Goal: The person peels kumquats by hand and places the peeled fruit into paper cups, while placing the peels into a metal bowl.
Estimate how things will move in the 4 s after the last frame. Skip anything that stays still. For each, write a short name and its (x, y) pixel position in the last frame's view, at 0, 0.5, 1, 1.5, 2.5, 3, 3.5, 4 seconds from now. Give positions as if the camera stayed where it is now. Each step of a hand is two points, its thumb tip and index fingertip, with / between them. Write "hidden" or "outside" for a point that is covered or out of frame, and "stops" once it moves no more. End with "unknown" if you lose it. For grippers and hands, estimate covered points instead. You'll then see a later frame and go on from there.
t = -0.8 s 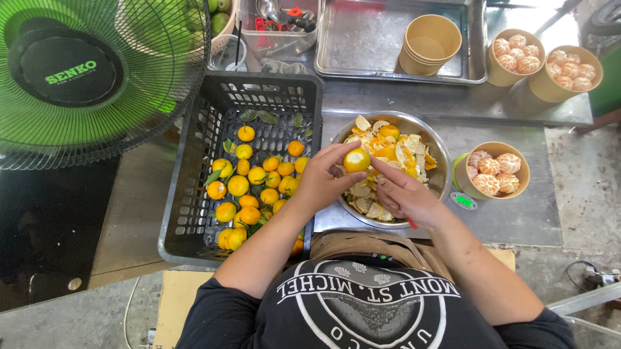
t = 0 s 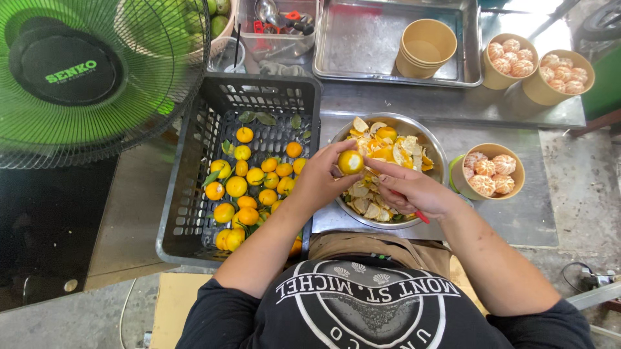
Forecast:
yellow-orange kumquat: (350, 162) (350, 160) (337, 152) (355, 158) (349, 157) (345, 149) (362, 163) (361, 160)
small red-handled knife: (420, 215) (398, 222) (400, 221) (416, 215) (407, 211) stops
left hand: (359, 177)/(354, 143) (361, 174)/(357, 145) (337, 156)/(343, 133) (356, 175)/(355, 142) (352, 171)/(345, 147) (344, 165)/(345, 133) (363, 178)/(362, 148) (360, 173)/(365, 146)
right hand: (383, 178)/(363, 160) (375, 184)/(363, 160) (380, 177)/(369, 154) (379, 179)/(363, 160) (368, 175)/(363, 150) (392, 158)/(383, 145) (381, 178)/(374, 150) (387, 165)/(377, 145)

